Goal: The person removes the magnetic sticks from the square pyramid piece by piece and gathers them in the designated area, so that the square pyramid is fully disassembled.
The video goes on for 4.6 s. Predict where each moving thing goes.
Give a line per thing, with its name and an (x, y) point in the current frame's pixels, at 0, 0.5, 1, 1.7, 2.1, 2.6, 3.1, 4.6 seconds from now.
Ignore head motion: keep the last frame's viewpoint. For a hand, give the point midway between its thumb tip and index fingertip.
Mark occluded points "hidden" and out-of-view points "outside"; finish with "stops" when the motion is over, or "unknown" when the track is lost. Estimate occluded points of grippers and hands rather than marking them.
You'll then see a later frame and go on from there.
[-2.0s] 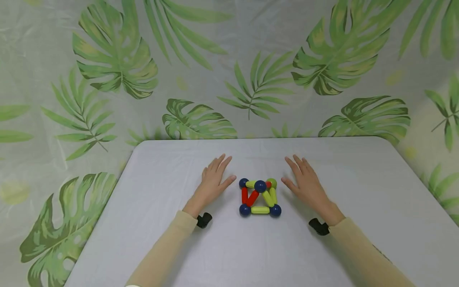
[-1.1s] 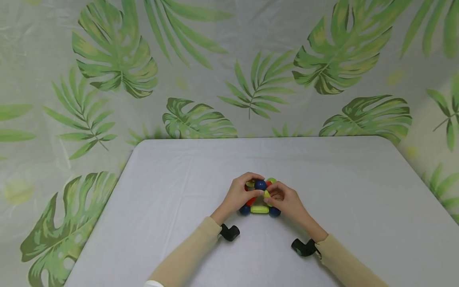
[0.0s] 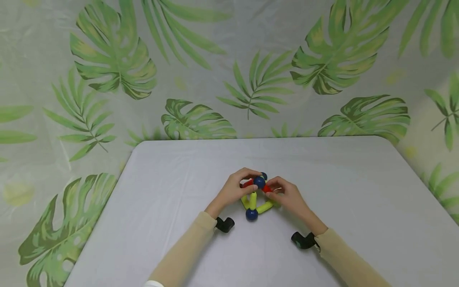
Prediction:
blue magnetic ball: (260, 183) (259, 183) (259, 182) (260, 182) (263, 184) (261, 186) (261, 186) (243, 168)
blue magnetic ball: (252, 214) (243, 210) (242, 208) (239, 203) hidden hidden hidden (241, 185)
green magnetic ball: hidden (272, 209) (272, 211) (265, 214) (246, 211) (242, 210) stops
blue magnetic ball: (263, 176) (269, 181) (271, 182) (277, 188) (276, 210) (272, 212) stops
yellow-green magnetic stick: (253, 201) (247, 200) (247, 197) (249, 188) (250, 184) stops
red magnetic stick: (268, 189) (265, 193) (265, 195) (261, 200) (250, 202) (247, 201) stops
red magnetic stick: (248, 184) (249, 183) (249, 181) (252, 180) (269, 184) (269, 185) (269, 186) (266, 188)
yellow-green magnetic stick: hidden (266, 181) (268, 182) (270, 186) (268, 195) (266, 198) (266, 204) (266, 204)
yellow-green magnetic stick: (245, 202) hidden hidden hidden hidden hidden hidden (256, 186)
yellow-green magnetic stick: (265, 207) (257, 209) (257, 209) (251, 208) hidden hidden hidden (242, 197)
yellow-green magnetic stick: hidden hidden hidden (270, 201) (261, 209) (257, 210) stops
left hand: (263, 181) (265, 183) (266, 180) (264, 180) (267, 184) (266, 186) (267, 186) (248, 166)

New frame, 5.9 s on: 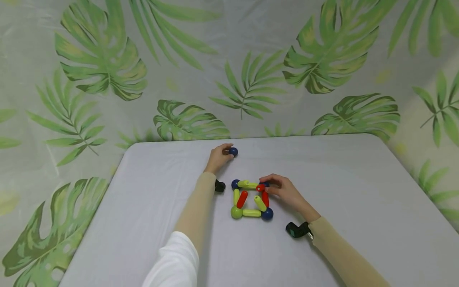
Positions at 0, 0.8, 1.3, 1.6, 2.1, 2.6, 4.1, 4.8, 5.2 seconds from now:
yellow-green magnetic stick: (244, 184) (244, 184) (245, 185) (238, 177) (208, 160) (203, 159) stops
red magnetic stick: (242, 199) (242, 199) (242, 199) (242, 199) (242, 199) (242, 199) (241, 193) (202, 164) (204, 164)
left hand: (237, 150) (244, 176) (247, 185) (241, 176) (212, 159) (207, 158) (246, 194) (205, 164) (205, 163)

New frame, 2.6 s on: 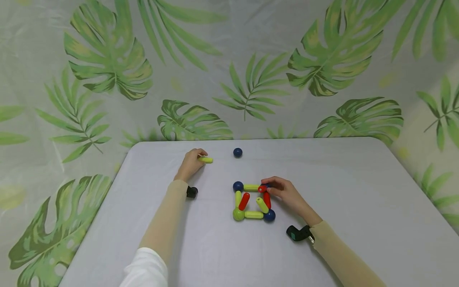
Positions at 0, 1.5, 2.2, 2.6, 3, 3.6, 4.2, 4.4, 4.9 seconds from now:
red magnetic stick: (245, 202) (243, 193) (204, 164) stops
red magnetic stick: (263, 190) (263, 190) (263, 190) (263, 190) (263, 190) (261, 189) (244, 182) (225, 177) (205, 168)
left hand: (210, 159) (248, 194) (208, 164) (208, 163) (218, 162) (264, 188) (241, 183) (224, 176) (203, 167)

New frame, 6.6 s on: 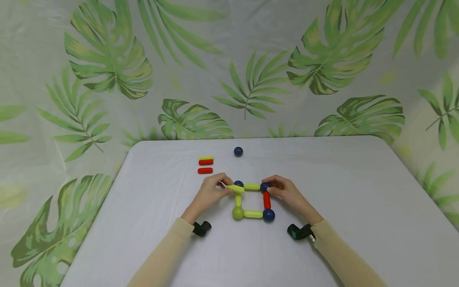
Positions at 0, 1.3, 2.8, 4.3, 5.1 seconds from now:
blue magnetic ball: (239, 184) (239, 184) (237, 170) (244, 159) (244, 159)
yellow-green magnetic stick: (235, 188) (205, 170) stops
yellow-green magnetic stick: (252, 187) (252, 187) (252, 187) (253, 189) (234, 177)
left hand: (236, 187) (206, 168) (245, 169) (254, 184) (236, 177)

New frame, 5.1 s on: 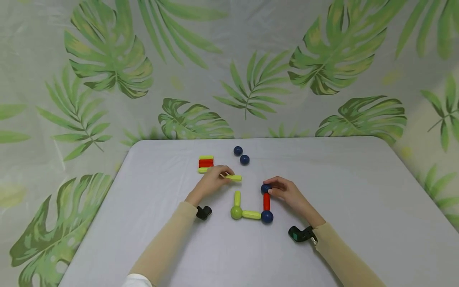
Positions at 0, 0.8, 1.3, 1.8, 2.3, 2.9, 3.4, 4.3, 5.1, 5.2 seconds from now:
green magnetic ball: (237, 213) (237, 213) (237, 213) (237, 213) (237, 213) (237, 213) (238, 213) (234, 167) (234, 163) (232, 165)
yellow-green magnetic stick: (234, 177) (206, 174) stops
yellow-green magnetic stick: (237, 199) (237, 199) (237, 199) (237, 197) (215, 182) (206, 180) stops
left hand: (236, 178) (208, 174) (240, 191) (241, 193) (215, 180) (206, 177) (246, 217) (240, 166) (240, 160) (244, 169)

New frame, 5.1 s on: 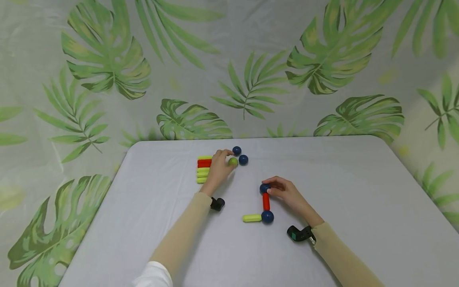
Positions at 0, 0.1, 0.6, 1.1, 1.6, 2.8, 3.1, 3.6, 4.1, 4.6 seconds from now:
blue magnetic ball: (268, 217) (268, 217) (268, 217) (268, 217) (268, 217) (244, 202) (243, 197) (244, 170) (245, 170) (248, 172)
blue magnetic ball: (265, 189) (265, 189) (265, 188) (264, 189) (264, 189) (272, 200) stops
yellow-green magnetic stick: (252, 218) (252, 218) (254, 219) (233, 199) (205, 185) stops
left hand: (238, 160) (243, 169) (259, 218) (236, 198) (208, 185) (252, 203) (251, 196) (249, 170) (250, 171) (264, 201)
right hand: (268, 186) (267, 186) (268, 186) (268, 186) (267, 186) (272, 198) stops

